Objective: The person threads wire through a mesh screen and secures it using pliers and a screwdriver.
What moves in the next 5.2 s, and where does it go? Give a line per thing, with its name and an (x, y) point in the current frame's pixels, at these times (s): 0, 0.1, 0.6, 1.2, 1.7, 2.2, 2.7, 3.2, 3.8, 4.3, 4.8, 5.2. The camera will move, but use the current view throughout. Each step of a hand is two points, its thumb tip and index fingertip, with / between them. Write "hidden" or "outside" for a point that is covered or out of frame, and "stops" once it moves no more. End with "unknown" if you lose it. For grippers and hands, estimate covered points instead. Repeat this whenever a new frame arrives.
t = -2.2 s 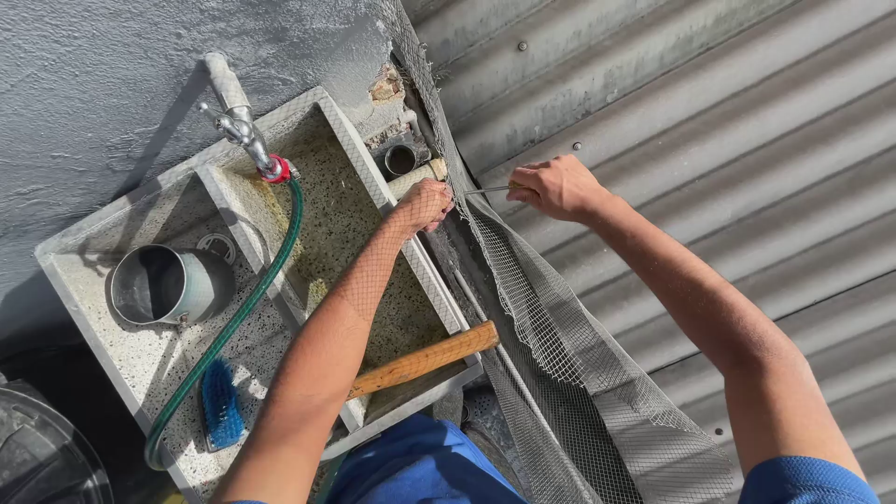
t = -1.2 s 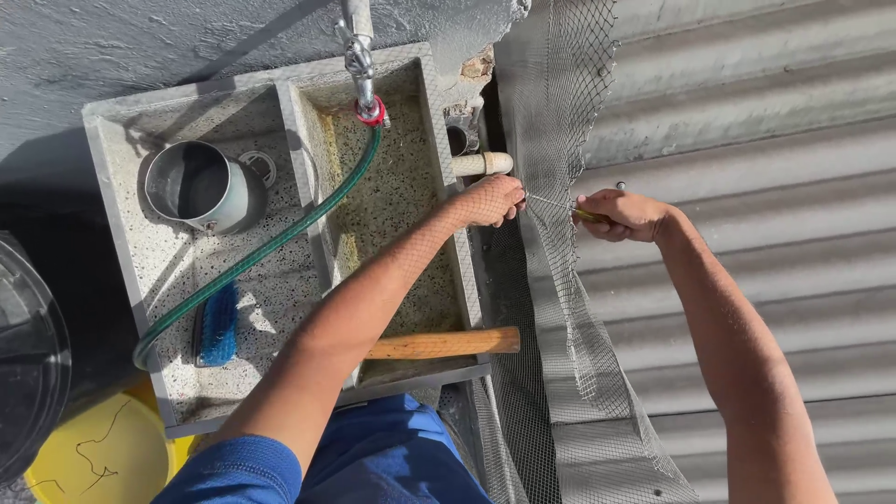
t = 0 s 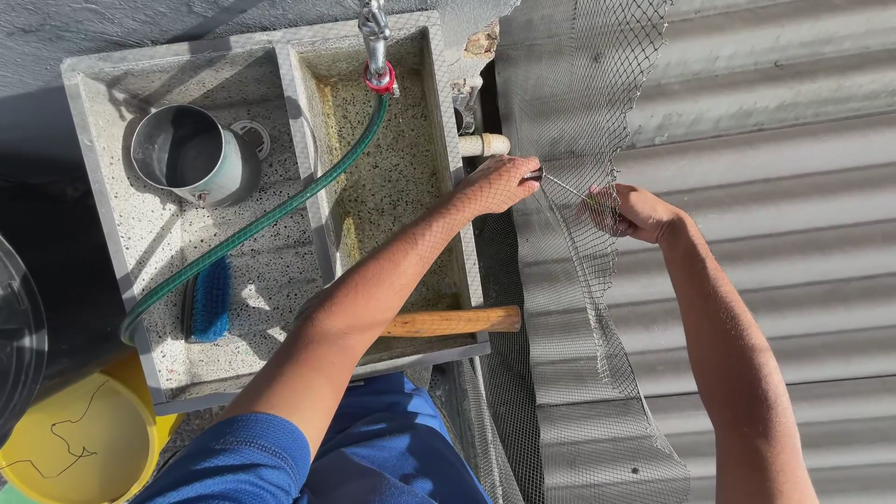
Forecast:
left hand: (537, 183)/(537, 177) (536, 179)/(536, 181) (536, 178)/(528, 182) (530, 169)/(511, 178) (531, 166)/(534, 177) (522, 154)/(523, 173) (524, 156)/(522, 175) (523, 153)/(520, 169) (524, 149)/(518, 170) (532, 160)/(528, 177) (524, 159)/(518, 174) (526, 152)/(521, 173)
right hand: (588, 191)/(593, 206) (590, 192)/(593, 207) (590, 192)/(591, 207) (586, 188)/(592, 202) (595, 191)/(600, 200) (583, 188)/(582, 184) (586, 186)/(591, 208) (574, 199)/(574, 180) (567, 204)/(582, 200) (601, 183)/(603, 203) (587, 194)/(590, 177) (583, 183)/(592, 219)

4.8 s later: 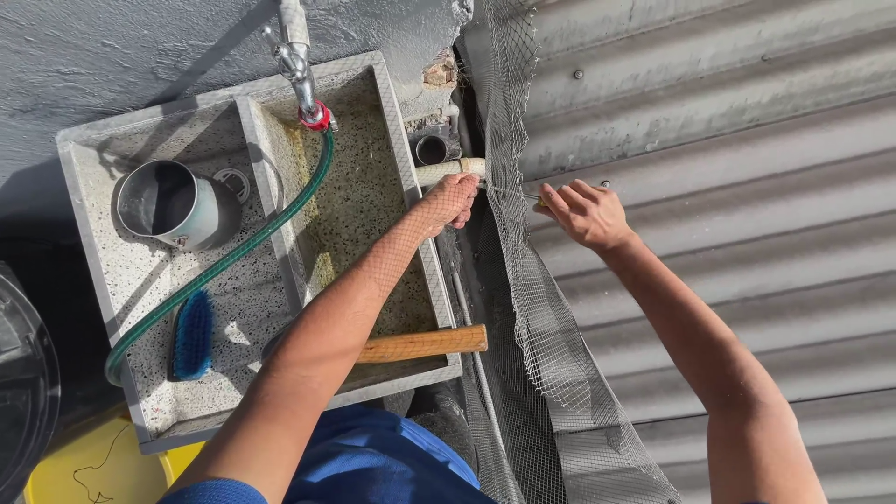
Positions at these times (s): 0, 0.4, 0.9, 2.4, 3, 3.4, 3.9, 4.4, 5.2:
yellow-handled screwdriver: (539, 200) (541, 205) (540, 210) (530, 199) (520, 185) (502, 176) (503, 182) (541, 196) (538, 186)
left hand: (478, 177)/(475, 192) (479, 171)/(477, 192) (484, 178)/(481, 194) (492, 193)/(490, 184) (491, 185)/(494, 182) (479, 181)/(482, 180) (479, 187)/(480, 190) (474, 185)/(475, 182) (480, 192)/(474, 212)
right hand: (540, 205)/(539, 188) (538, 196)/(553, 231) (544, 204)/(539, 222) (512, 222)/(517, 203) (513, 202)/(507, 187) (491, 190)/(486, 196) (501, 200)/(487, 188) (549, 197)/(543, 193) (539, 179)/(535, 180)

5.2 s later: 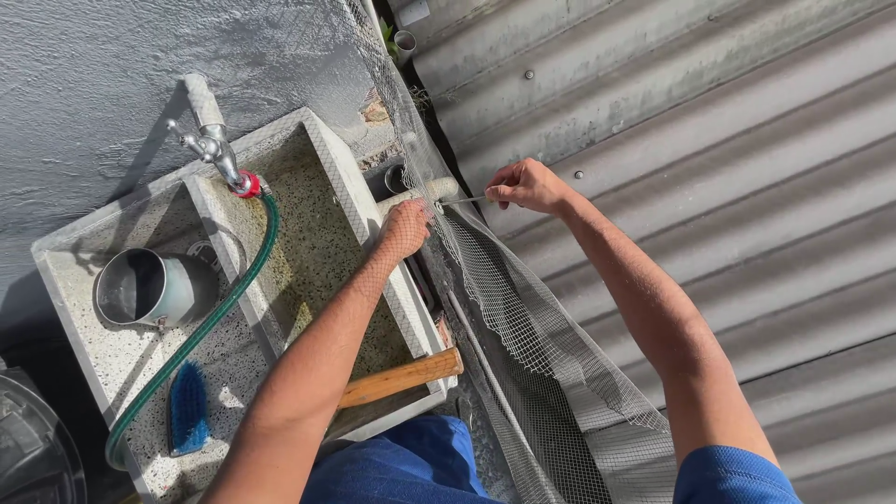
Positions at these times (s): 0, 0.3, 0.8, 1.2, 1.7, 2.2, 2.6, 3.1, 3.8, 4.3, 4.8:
yellow-handled screwdriver: (487, 197) (488, 198) (483, 198) (482, 199) (480, 195) (462, 188) (473, 185) (470, 182) (475, 183) (476, 193) (481, 191)
gray mesh screen: (507, 301) (508, 298) (508, 296) (507, 289) (506, 281) (502, 276) stops
small metal screw fastener: (437, 206) (436, 205) hidden hidden hidden (430, 190) (435, 190) (424, 191) stops
left hand: (441, 212)/(440, 232) (437, 209)/(435, 233) (434, 211)/(431, 218) (432, 199)/(437, 210) (435, 185)/(437, 201) (420, 177)/(434, 189) (425, 175)/(434, 184) (417, 177)/(420, 191) (422, 184)/(419, 197) stops
right hand: (486, 191)/(485, 192) (485, 190)/(485, 193) (480, 188)/(497, 212) (478, 190)/(491, 210) (485, 191)/(488, 211) (461, 184)/(483, 199) (472, 182)/(496, 198) (472, 189)/(474, 172) (480, 189)/(478, 174) (477, 185)/(481, 206) (485, 168)/(490, 199)

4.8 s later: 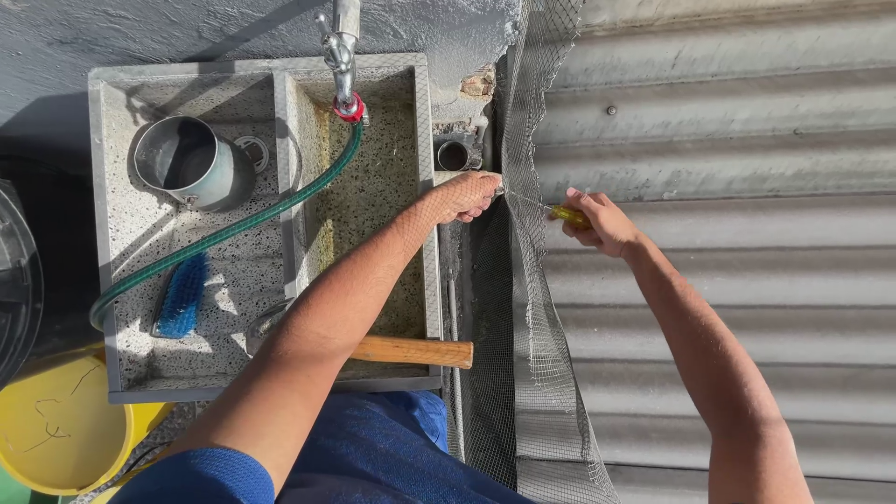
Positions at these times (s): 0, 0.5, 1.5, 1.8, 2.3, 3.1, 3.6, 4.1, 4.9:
yellow-handled screwdriver: (553, 210) (558, 205) (559, 207) (557, 204) (564, 201) (561, 197) stops
small metal screw fastener: (500, 190) (498, 191) (502, 192) (497, 189) (503, 190) (498, 193) (497, 184) (501, 182) (500, 172)
left hand: (500, 182)/(490, 192) (501, 185)/(484, 190) (506, 177)/(496, 190) (501, 177)/(487, 189) (505, 176)/(497, 191) (499, 184)/(495, 198) (499, 177)/(496, 186) (499, 183)/(502, 177) (493, 167)/(495, 173)
right hand: (569, 190)/(558, 221) (556, 212)/(564, 195) (560, 194)/(577, 229) (556, 204)/(562, 219) (574, 185)/(565, 207) (555, 206)/(563, 197) (554, 183)/(552, 214) (559, 177)/(577, 218) (555, 180)/(572, 215)

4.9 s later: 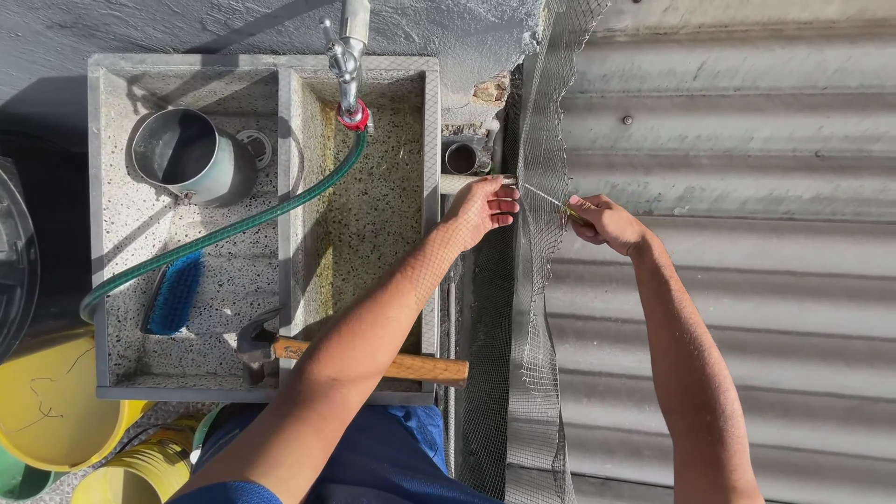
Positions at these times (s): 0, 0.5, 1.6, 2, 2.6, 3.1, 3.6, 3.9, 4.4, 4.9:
yellow-handled screwdriver: (567, 209) (625, 240) (751, 312) (339, 348) (72, 444) outside outside outside outside outside
gray mesh screen: (535, 300) (546, 317) (601, 427) outside stops
small metal screw fastener: (510, 182) (521, 197) hidden hidden hidden hidden outside outside outside hidden
left hand: (503, 177)/(505, 183) (516, 201)/(521, 196) (334, 326)/(343, 332) (182, 407)/(209, 404) outside outside outside outside outside outside
right hand: (566, 195)/(581, 232) (627, 232)/(614, 265) (730, 302)/(731, 321) (324, 359)/(338, 370) (57, 465)/(99, 440) outside outside outside outside outside

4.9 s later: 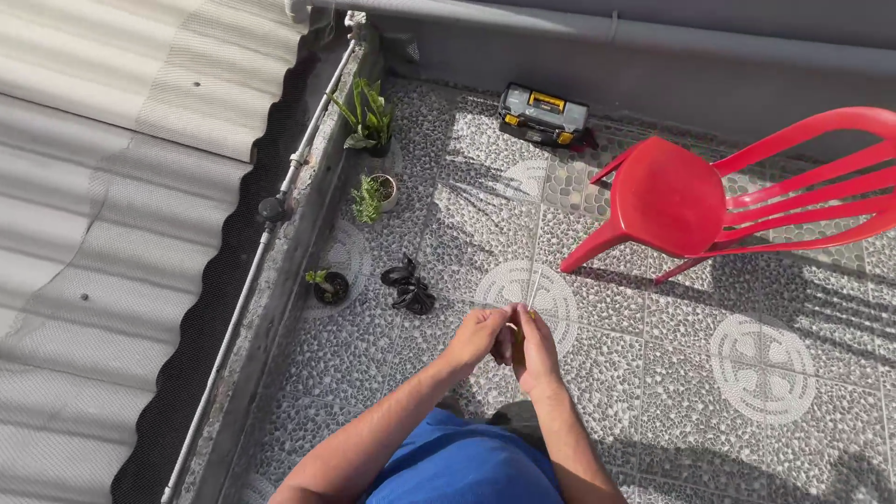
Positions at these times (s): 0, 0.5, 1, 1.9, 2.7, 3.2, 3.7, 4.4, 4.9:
yellow-handled screwdriver: (521, 319) (588, 168) (608, 86) (577, 133) (582, 117) (591, 93) (561, 130) (554, 143) (557, 143)
black toolbox with gray lid and yellow latches: (542, 116) (542, 116) (542, 116) (542, 116) (552, 97) (549, 97) (547, 96) (541, 117) (541, 117)
left hand: (514, 307)/(510, 344) (607, 147)/(621, 131) (557, 90)/(560, 89) (517, 116)/(512, 121) (521, 74)/(515, 74) unknown
right hand: (517, 306)/(509, 310) (582, 154)/(575, 154) (597, 74)/(600, 87) (575, 122)/(569, 129) (586, 107)/(579, 116) (594, 85)/(587, 91) (557, 125)/(554, 128) (551, 139)/(549, 141) (555, 139)/(552, 141)

